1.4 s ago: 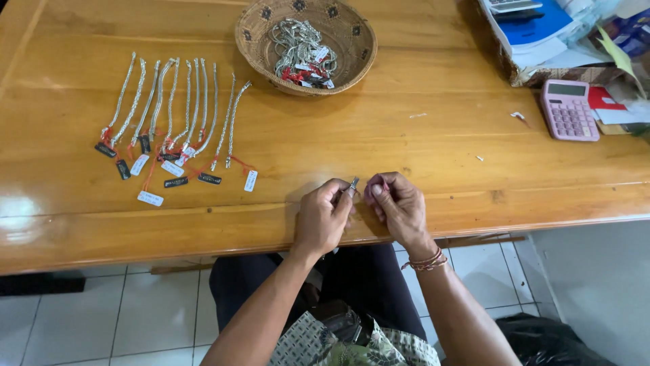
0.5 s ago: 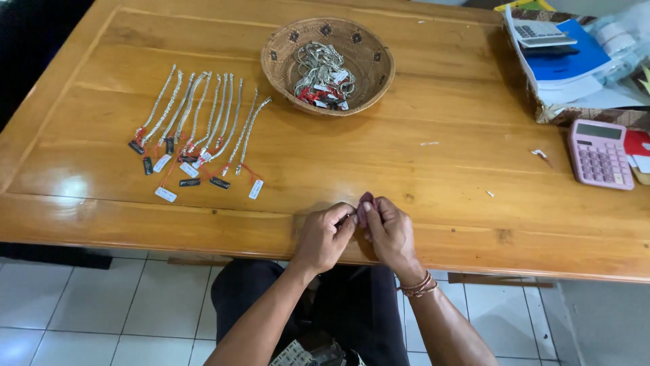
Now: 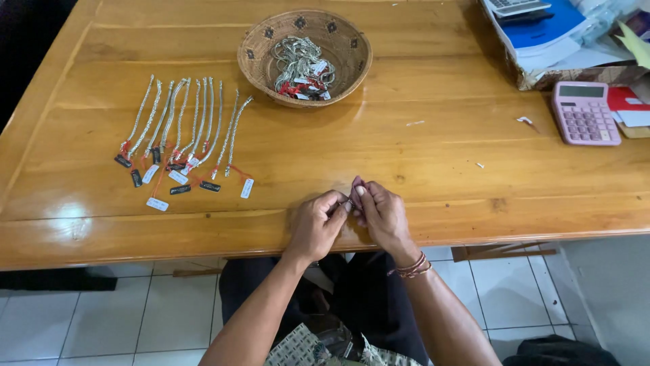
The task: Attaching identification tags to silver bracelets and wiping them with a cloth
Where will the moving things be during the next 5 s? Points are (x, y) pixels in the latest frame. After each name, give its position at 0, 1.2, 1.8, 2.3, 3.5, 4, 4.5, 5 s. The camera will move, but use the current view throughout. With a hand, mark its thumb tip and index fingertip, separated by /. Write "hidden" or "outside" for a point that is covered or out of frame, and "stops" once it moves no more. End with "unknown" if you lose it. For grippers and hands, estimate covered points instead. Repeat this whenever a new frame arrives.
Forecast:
left hand: (351, 204)/(351, 209) (340, 206)/(346, 208) (342, 206)/(349, 209) (346, 208)/(348, 207) (342, 213)/(345, 216) (345, 207)/(347, 210) (349, 203)/(355, 220) (355, 209)/(354, 233)
right hand: (361, 188)/(356, 203) (347, 190)/(348, 198) (350, 185)/(350, 205) (356, 188)/(354, 200) (345, 193)/(349, 203) (365, 190)/(358, 189) (358, 198)/(355, 198) (356, 192)/(353, 205)

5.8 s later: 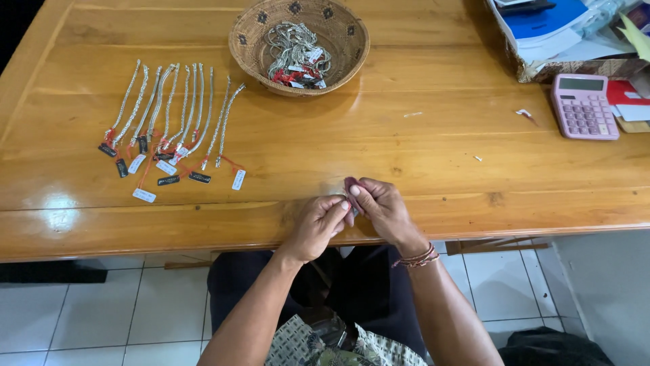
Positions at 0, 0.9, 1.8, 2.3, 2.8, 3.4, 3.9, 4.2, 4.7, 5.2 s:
silver chain bracelet with tags: (344, 200) (345, 200) (340, 203) (320, 210) (323, 217) (328, 200) (335, 196) stops
small maroon polishing cloth: (351, 193) (359, 188) (344, 190) (349, 205) (356, 204) (336, 194) (342, 192) (340, 186) (349, 198) (350, 199)
left hand: (349, 202)/(354, 224) (343, 199)/(352, 218) (344, 196)/(350, 215) (322, 189)/(341, 195) (329, 200)/(346, 193) (334, 199)/(345, 206) (342, 197)/(345, 210) (343, 202)/(345, 216) (346, 195)/(346, 218) (343, 200)/(342, 220)
right hand: (350, 186)/(354, 208) (361, 180)/(359, 201) (343, 185)/(340, 197) (342, 216)/(344, 219) (360, 188)/(351, 190) (333, 192)/(335, 197) (340, 188)/(339, 197) (342, 179)/(344, 197) (351, 189)/(347, 201) (352, 189)/(346, 198)

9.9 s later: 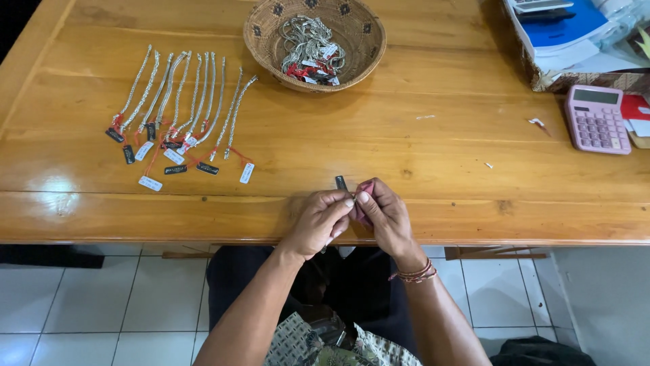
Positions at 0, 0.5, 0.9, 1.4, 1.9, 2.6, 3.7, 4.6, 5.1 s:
silver chain bracelet with tags: (350, 200) (355, 200) (354, 204) (353, 207) (347, 203) (357, 205) (353, 202) (351, 208) (336, 196)
small maroon polishing cloth: (365, 198) (368, 198) (365, 190) (366, 183) (372, 208) (358, 206) (364, 180) (364, 172) (364, 172)
left hand: (353, 200)/(357, 216) (359, 204)/(359, 222) (359, 212)/(359, 218) (350, 216)/(360, 210) (346, 214)/(357, 203) (358, 235)/(367, 203) (356, 209)/(360, 170) (353, 194)/(358, 162) (340, 144)/(345, 148)
right hand: (363, 190)/(357, 202) (365, 184)/(361, 202) (361, 185)/(354, 190) (356, 174)/(360, 193) (378, 194)/(372, 196) (352, 214)/(348, 224) (339, 184)/(344, 200) (354, 166)/(355, 186) (357, 161)/(347, 170)

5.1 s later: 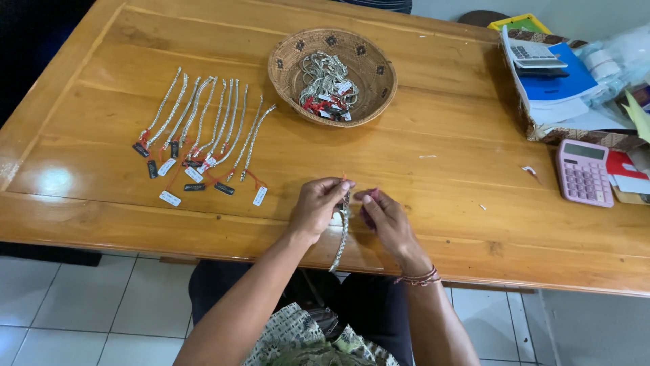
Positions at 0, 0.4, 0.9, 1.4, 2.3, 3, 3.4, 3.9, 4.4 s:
small maroon polishing cloth: (370, 207) (359, 212) (350, 210) (344, 211) (336, 208) (337, 204) (338, 208) (337, 213) (341, 218)
left hand: (350, 181)/(354, 184) (345, 184)/(344, 185) (342, 185)/(340, 184) (342, 186)/(339, 186) (339, 184)/(338, 187) (337, 184)/(334, 189) (339, 187)/(337, 191) (334, 182)/(333, 185) (330, 181)/(329, 184)
right hand: (364, 197)/(355, 204) (354, 214)/(352, 196) (352, 216)/(351, 202) (340, 210)/(346, 197) (338, 207)/(332, 212) (333, 206)/(330, 221) (337, 210)/(341, 221) (336, 216)/(328, 222) (334, 221)/(328, 225)

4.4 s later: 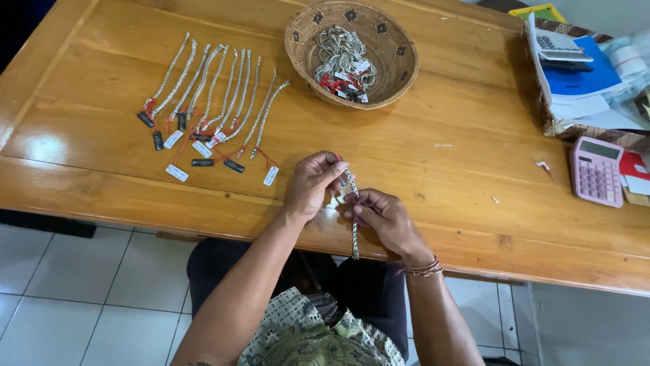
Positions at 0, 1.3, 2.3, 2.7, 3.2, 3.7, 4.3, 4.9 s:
small maroon polishing cloth: (355, 203) (361, 194) (354, 202) (361, 198) (366, 194) (359, 196) stops
left hand: (346, 164)/(344, 167) (354, 173)/(345, 165) (354, 174)/(343, 167) (359, 177)/(350, 166) (359, 182)/(355, 165) (359, 179)/(354, 167) (353, 172)/(348, 163) (353, 170)/(344, 167)
right hand: (348, 206)/(341, 210) (356, 195)/(352, 210) (345, 203)/(345, 214) (352, 204)/(348, 212) (355, 198)/(356, 209) (368, 185)/(359, 210) (357, 196)/(356, 217) (351, 203)/(355, 214)

